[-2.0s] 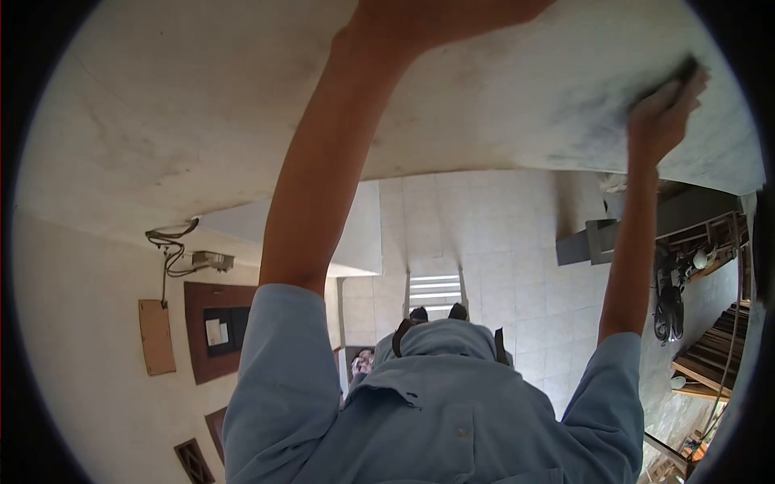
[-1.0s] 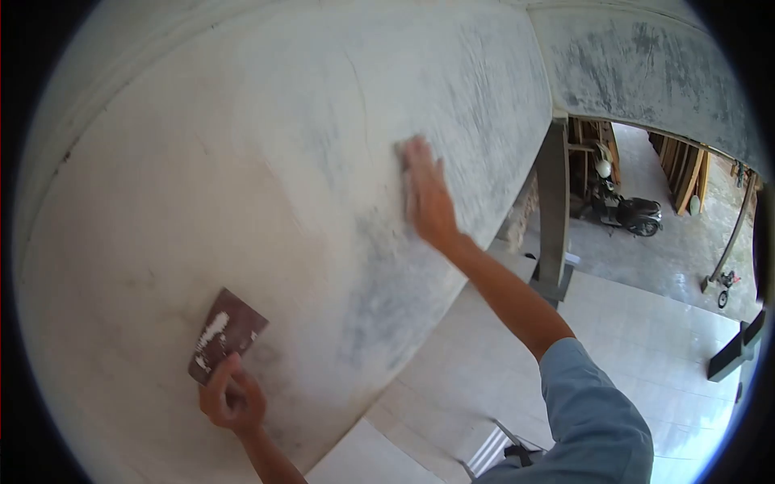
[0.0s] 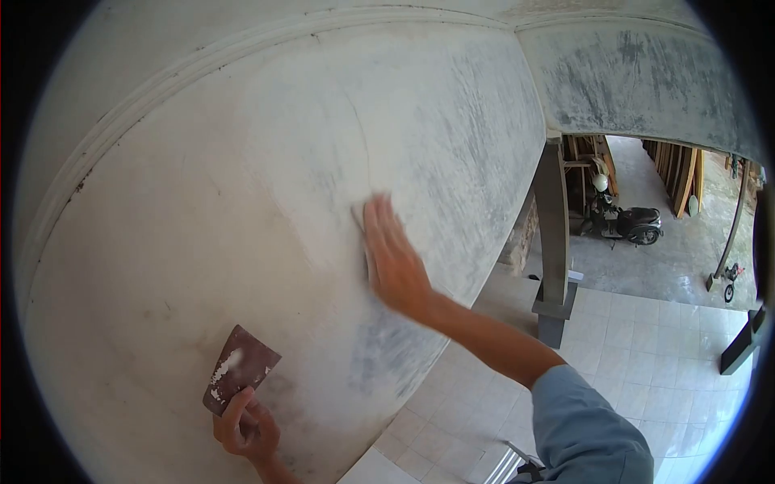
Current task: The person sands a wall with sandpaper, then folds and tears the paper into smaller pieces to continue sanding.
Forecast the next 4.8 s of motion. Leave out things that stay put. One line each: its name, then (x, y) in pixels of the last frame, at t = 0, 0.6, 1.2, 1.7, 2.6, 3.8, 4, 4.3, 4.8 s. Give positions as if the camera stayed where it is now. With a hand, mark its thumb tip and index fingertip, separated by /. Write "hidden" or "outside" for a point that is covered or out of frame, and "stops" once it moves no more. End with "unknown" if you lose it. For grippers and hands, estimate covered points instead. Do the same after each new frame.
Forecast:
small folded sandpaper piece: (364, 218) (384, 140) (335, 191) (368, 117) (363, 106) (300, 138) (322, 91) (299, 143) (348, 96)
right hand: (382, 225)/(381, 186) (383, 188)/(382, 148) (362, 202)/(353, 159) (383, 141)/(381, 117) (371, 144)/(362, 106) (320, 163)/(310, 120) (335, 129)/(325, 89) (328, 162)/(311, 125) (356, 137)/(350, 97)

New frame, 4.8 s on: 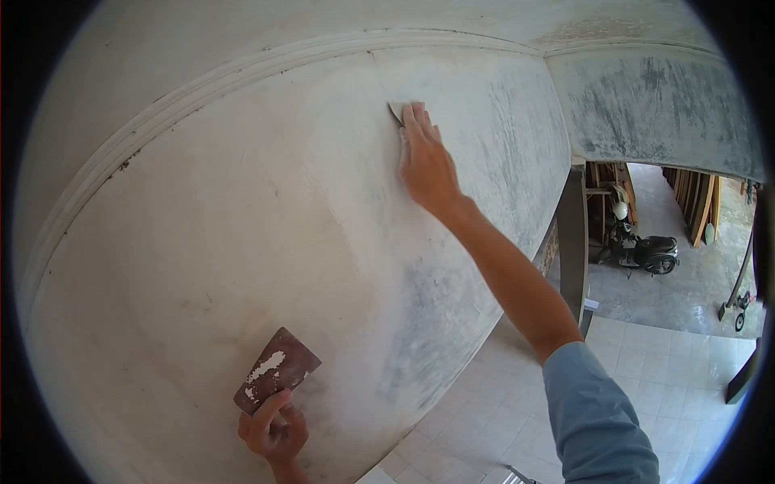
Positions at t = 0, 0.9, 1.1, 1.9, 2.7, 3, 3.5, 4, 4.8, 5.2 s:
small folded sandpaper piece: (402, 115) (384, 145) (399, 217) (408, 194) (434, 133) (419, 195) (439, 165) (451, 174) (460, 186) (432, 193)
right hand: (407, 155)/(404, 116) (372, 193)/(397, 142) (380, 252)/(405, 195) (395, 206)/(417, 163) (424, 161)/(429, 133) (426, 213)/(423, 183) (439, 194)/(436, 167) (441, 199)/(449, 169) (451, 213)/(454, 185) (429, 219)/(434, 188)

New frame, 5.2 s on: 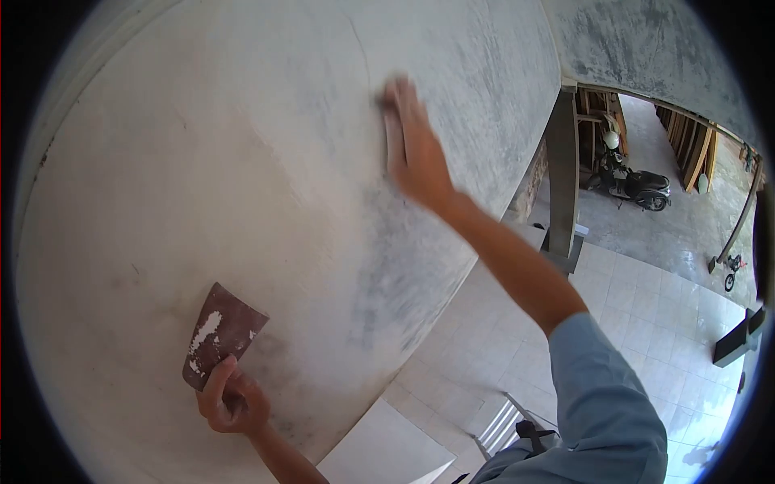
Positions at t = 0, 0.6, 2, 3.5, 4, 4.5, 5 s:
large brown sandpaper sheet: (224, 335) (224, 335) (322, 391) (469, 420) stops
small folded sandpaper piece: (390, 97) (374, 89) (527, 382) (478, 409) (474, 420) (475, 419) (489, 412)
left hand: (229, 374)/(219, 359) (230, 373)/(223, 360) (324, 413)/(302, 394) (477, 434)/(440, 414) (477, 435)/(475, 420) (467, 438)/(471, 419) (491, 436)/(476, 412)
right hand: (389, 130)/(392, 91) (371, 132)/(381, 87) (524, 378)/(517, 381) (487, 421)/(476, 403) (485, 431)/(472, 412) (483, 426)/(474, 403) (492, 414)/(476, 416)

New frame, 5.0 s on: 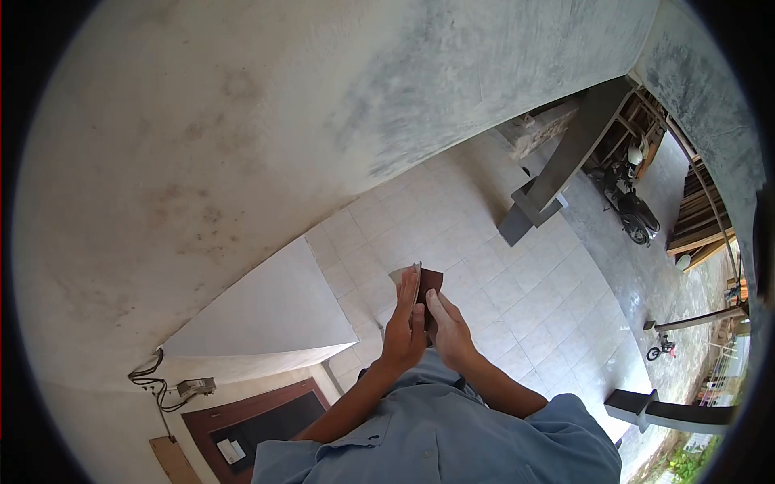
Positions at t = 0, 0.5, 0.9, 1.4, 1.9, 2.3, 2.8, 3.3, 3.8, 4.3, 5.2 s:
small folded sandpaper piece: (430, 287) (434, 287) (435, 279) (440, 283) (441, 280) (424, 271) (451, 264) (438, 280) stops
left hand: (426, 313)/(419, 279) (428, 310)/(422, 277) (430, 311)/(425, 279) (429, 309)/(424, 276) (426, 295)/(429, 278) (405, 288)/(423, 276) (404, 286)/(416, 271) (425, 313)/(420, 278) stops
right hand: (434, 290)/(415, 286) (439, 286)/(416, 282) (440, 291)/(418, 287) (446, 285)/(422, 280) (440, 289)/(428, 278) (426, 295)/(428, 260) (446, 284)/(445, 260) (432, 300)/(431, 285) (431, 306)/(426, 288) stops

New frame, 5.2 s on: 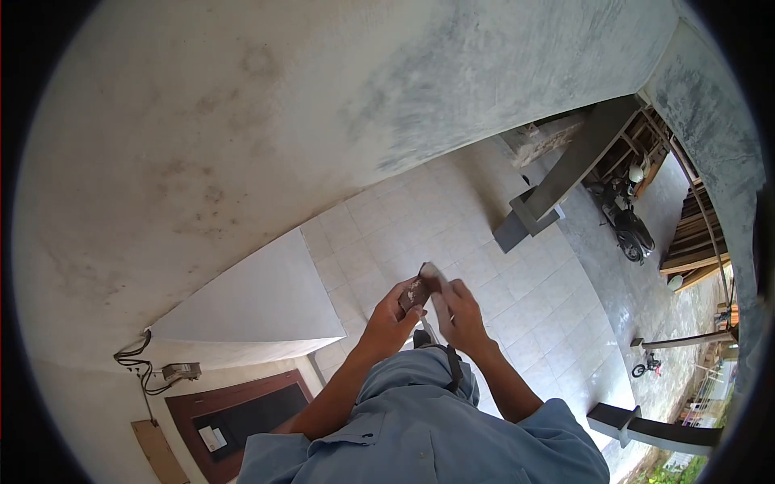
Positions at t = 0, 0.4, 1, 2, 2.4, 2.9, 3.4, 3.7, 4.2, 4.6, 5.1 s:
large brown sandpaper sheet: (415, 292) (413, 289) (424, 277) (405, 278) (412, 284) (412, 283) (414, 278) (409, 282) (413, 282) stops
small folded sandpaper piece: (435, 280) (430, 277) (413, 294) (448, 280) (430, 287) (419, 291) (415, 291) (441, 273) (428, 282) (445, 266) (423, 295)
left hand: (419, 308)/(420, 281) (418, 309)/(417, 276) (414, 305)/(398, 261) (397, 300)/(376, 257) (402, 302)/(385, 260) (405, 304)/(386, 262) (407, 306)/(387, 263) (406, 304)/(386, 263) (406, 304)/(388, 263) (405, 302)/(388, 261) (410, 304)/(395, 264)
right hand: (432, 308)/(429, 291) (432, 298)/(432, 287) (427, 302)/(425, 294) (449, 289)/(446, 287) (430, 301)/(432, 289) (436, 296)/(436, 294) (432, 298)/(433, 292) (433, 297)/(436, 291) (427, 301)/(429, 288) (437, 289)/(439, 285) (441, 297)/(441, 293)

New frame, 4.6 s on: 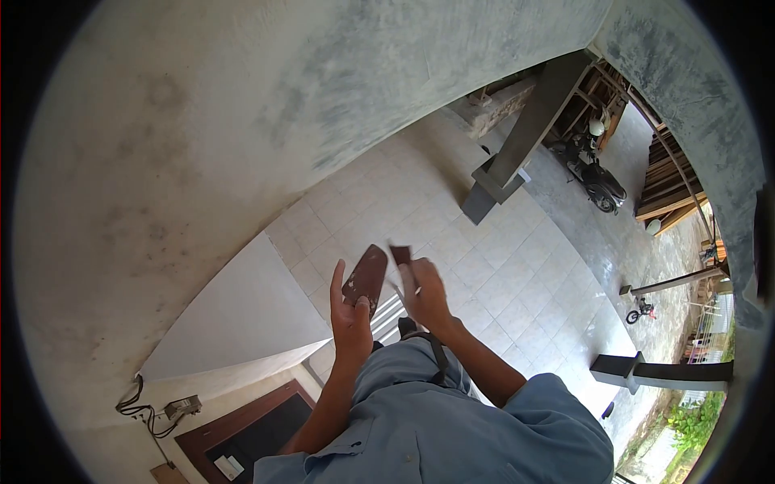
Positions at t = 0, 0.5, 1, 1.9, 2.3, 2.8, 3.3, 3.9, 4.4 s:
small folded sandpaper piece: (401, 255) (383, 290) (414, 264) (376, 291) (376, 289) (382, 284) (397, 267) (376, 289) (383, 284)
left hand: (365, 301)/(340, 262) (370, 302)/(348, 263) (366, 304)/(347, 266) (369, 305)/(346, 267) (370, 305)/(347, 268) (374, 305)/(350, 266) stops
right hand: (398, 281)/(399, 277) (402, 289)/(402, 285) (415, 274)/(417, 277) (388, 297)/(390, 291) (388, 298)/(390, 292) (393, 292)/(393, 285) (398, 289)/(398, 283) (392, 296)/(394, 291) (396, 284)/(397, 279)

